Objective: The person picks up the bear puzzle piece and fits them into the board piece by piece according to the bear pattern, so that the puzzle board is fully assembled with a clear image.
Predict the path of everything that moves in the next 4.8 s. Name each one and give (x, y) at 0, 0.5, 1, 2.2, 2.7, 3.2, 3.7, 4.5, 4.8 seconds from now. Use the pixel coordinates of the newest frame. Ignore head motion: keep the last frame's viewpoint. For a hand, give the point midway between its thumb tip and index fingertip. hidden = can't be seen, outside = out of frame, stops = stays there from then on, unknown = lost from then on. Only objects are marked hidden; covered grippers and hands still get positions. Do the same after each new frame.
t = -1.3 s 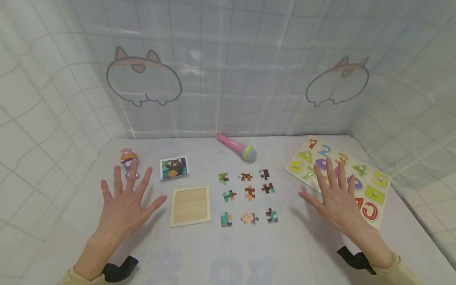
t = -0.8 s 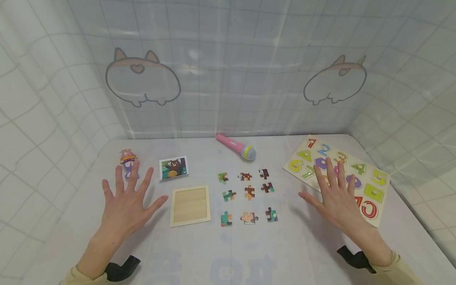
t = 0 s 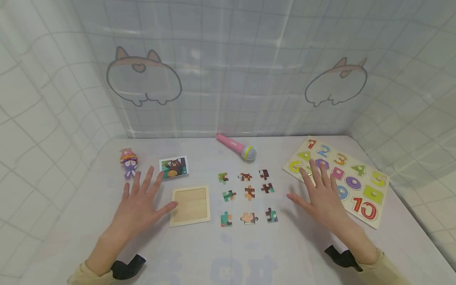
light green corner puzzle piece: (222, 177) (222, 177) (222, 177) (223, 178) (222, 177) (222, 179) (222, 179) (218, 179) (214, 181)
left hand: (161, 190) (169, 209) (171, 208) unknown
right hand: (290, 183) (262, 183) (238, 182) (220, 178) (219, 179) (219, 179) (219, 179) (215, 180) (211, 182)

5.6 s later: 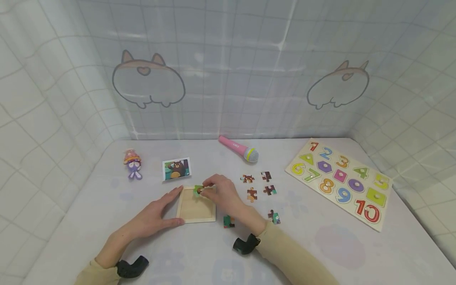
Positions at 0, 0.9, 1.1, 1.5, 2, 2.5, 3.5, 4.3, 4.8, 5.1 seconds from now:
light green corner puzzle piece: (198, 190) (188, 194) stops
right hand: (195, 190) (184, 194) (183, 195) (183, 194) (184, 192) (184, 192) (185, 194) (224, 185) (242, 177) (245, 178)

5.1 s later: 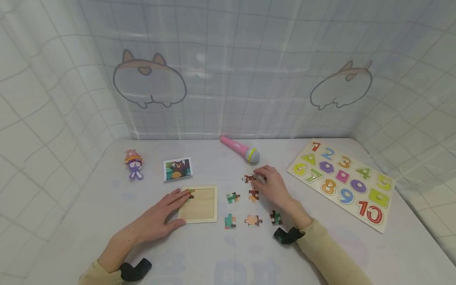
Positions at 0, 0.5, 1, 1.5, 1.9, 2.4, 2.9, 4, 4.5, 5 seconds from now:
bear face puzzle piece: (249, 178) (249, 179) (250, 180) (250, 180) (250, 180) (250, 179) (246, 180) (211, 189) (203, 190) (199, 193)
right hand: (246, 178) (245, 180) (246, 183) (246, 183) (246, 182) (246, 182) (242, 183) (205, 192) (196, 193) (193, 196)

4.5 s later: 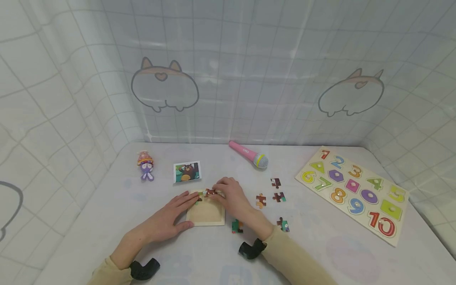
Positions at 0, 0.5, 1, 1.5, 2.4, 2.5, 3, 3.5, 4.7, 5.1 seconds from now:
left hand: (190, 212) (190, 212) (190, 212) (190, 211) (191, 211) (191, 211) (192, 211) (193, 212) (202, 214) (202, 213)
right hand: (204, 195) (201, 198) (201, 198) (201, 198) (202, 196) (202, 196) (202, 197) (204, 196) (207, 194) (217, 194)

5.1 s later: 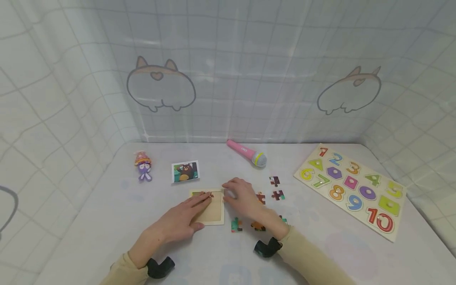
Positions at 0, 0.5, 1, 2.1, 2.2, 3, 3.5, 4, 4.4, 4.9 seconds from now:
right hand: (216, 193) (250, 187) (268, 181) stops

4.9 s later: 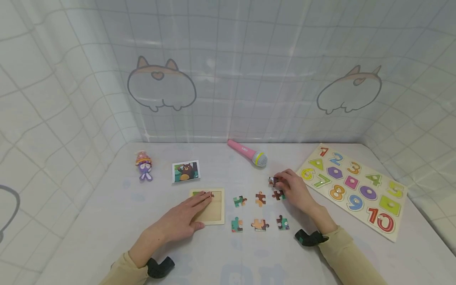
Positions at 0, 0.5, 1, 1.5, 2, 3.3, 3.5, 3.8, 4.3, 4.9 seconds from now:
dark brown corner puzzle piece: (274, 181) (264, 183) (244, 186) (224, 191) (217, 192) stops
right hand: (269, 182) (259, 183) (239, 188) (218, 192) (210, 193) (210, 198) (210, 197) (210, 197) (210, 196) (219, 188)

